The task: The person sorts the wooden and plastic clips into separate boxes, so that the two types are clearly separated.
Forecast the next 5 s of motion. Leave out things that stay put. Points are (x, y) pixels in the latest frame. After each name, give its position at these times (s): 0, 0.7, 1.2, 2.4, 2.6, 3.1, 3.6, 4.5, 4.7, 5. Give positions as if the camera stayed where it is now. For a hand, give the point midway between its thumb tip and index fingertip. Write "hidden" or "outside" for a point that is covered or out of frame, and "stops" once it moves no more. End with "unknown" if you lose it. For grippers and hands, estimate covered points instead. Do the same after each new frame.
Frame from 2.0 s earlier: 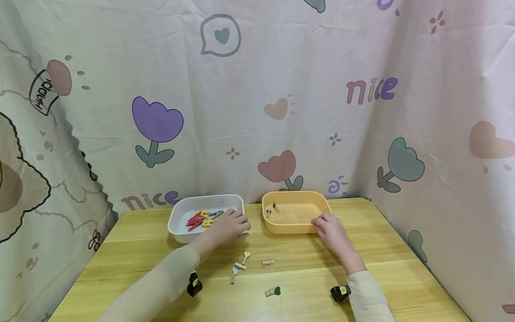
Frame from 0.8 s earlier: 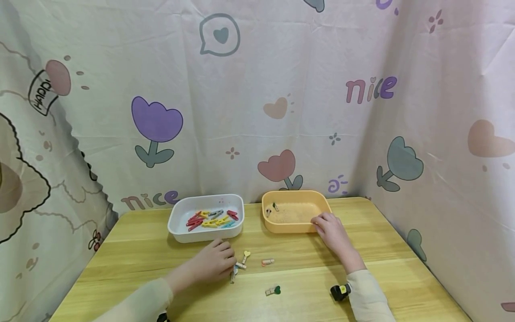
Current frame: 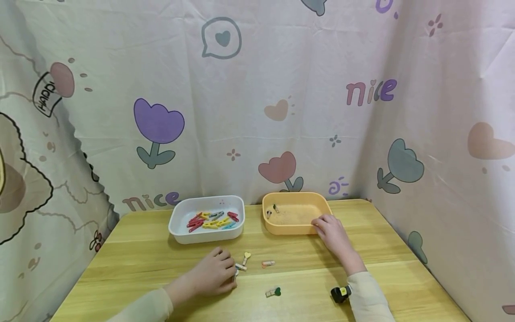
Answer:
wooden clip with white ornament: (236, 276) (240, 273) (243, 268) (256, 228) (259, 223) (266, 213) (273, 207) (277, 198) stops
left hand: (228, 283) (230, 281) (232, 273) (245, 231) (248, 226) (256, 215) (264, 209) (270, 201) stops

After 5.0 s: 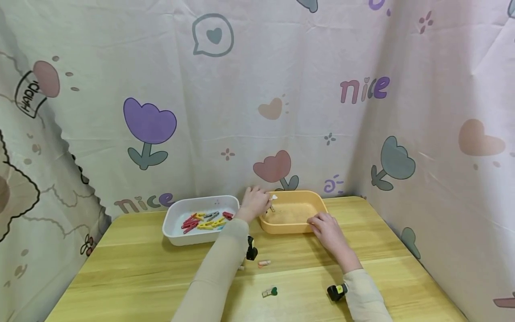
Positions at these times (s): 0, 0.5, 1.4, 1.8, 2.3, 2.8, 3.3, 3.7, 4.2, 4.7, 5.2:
wooden clip with white ornament: (273, 199) (272, 212) stops
wooden clip with blue ornament: (238, 267) (238, 267) (238, 267) (238, 267) (238, 267) (238, 267) (238, 267) (238, 267) (240, 267) (243, 264) (250, 253)
left hand: (265, 202) (264, 205) (254, 213) (246, 222) (234, 237) (229, 255) (227, 266) (228, 269) (230, 269) (232, 266) (240, 256)

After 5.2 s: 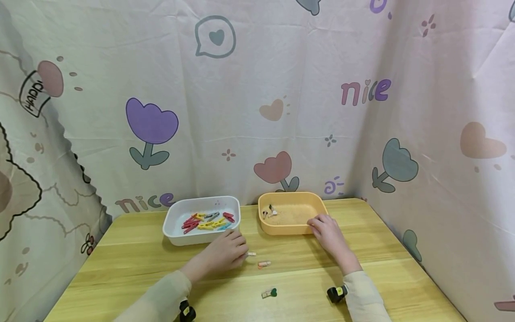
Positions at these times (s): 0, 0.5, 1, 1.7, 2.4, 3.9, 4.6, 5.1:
wooden clip with blue ornament: (250, 254) (257, 240) (264, 227) (273, 215) (281, 205) (281, 194) (280, 211) (280, 211)
left hand: (240, 257) (248, 242) (255, 228) (265, 216) (273, 206) (274, 199) (274, 197) (270, 200)

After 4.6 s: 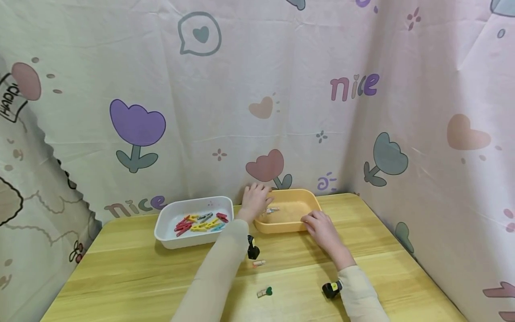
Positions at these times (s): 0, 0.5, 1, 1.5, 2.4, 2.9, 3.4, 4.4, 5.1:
wooden clip with yellow heart: (236, 259) (236, 259) (236, 259) (236, 259) (236, 259) (236, 259) (238, 258) (244, 253) (254, 232)
left hand: (267, 196) (262, 198) (257, 208) (248, 218) (233, 243) (230, 258) (229, 265) (234, 257) (246, 234)

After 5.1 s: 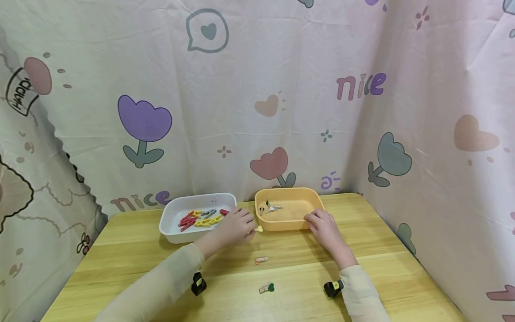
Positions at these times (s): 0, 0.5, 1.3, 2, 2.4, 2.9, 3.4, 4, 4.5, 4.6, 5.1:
wooden clip with yellow heart: (257, 229) (264, 216) (277, 200) (281, 190) (279, 188) (281, 187) (278, 203) stops
left hand: (249, 231) (256, 217) (268, 202) (273, 192) (272, 189) (274, 189) (274, 190) (271, 197) (266, 211) (265, 215) (259, 231)

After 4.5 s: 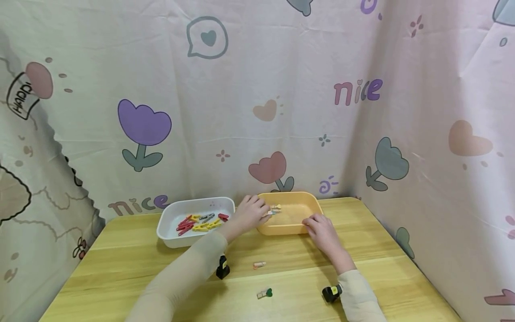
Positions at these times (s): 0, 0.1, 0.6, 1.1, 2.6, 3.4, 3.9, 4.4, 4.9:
wooden clip with orange ornament: (259, 264) (259, 264) (259, 264) (259, 264) (263, 265) (268, 255) (271, 239) (276, 224) (278, 211)
left hand: (264, 215) (264, 219) (257, 235) (257, 253) (255, 267) (260, 256) (263, 241) (267, 224) (270, 211)

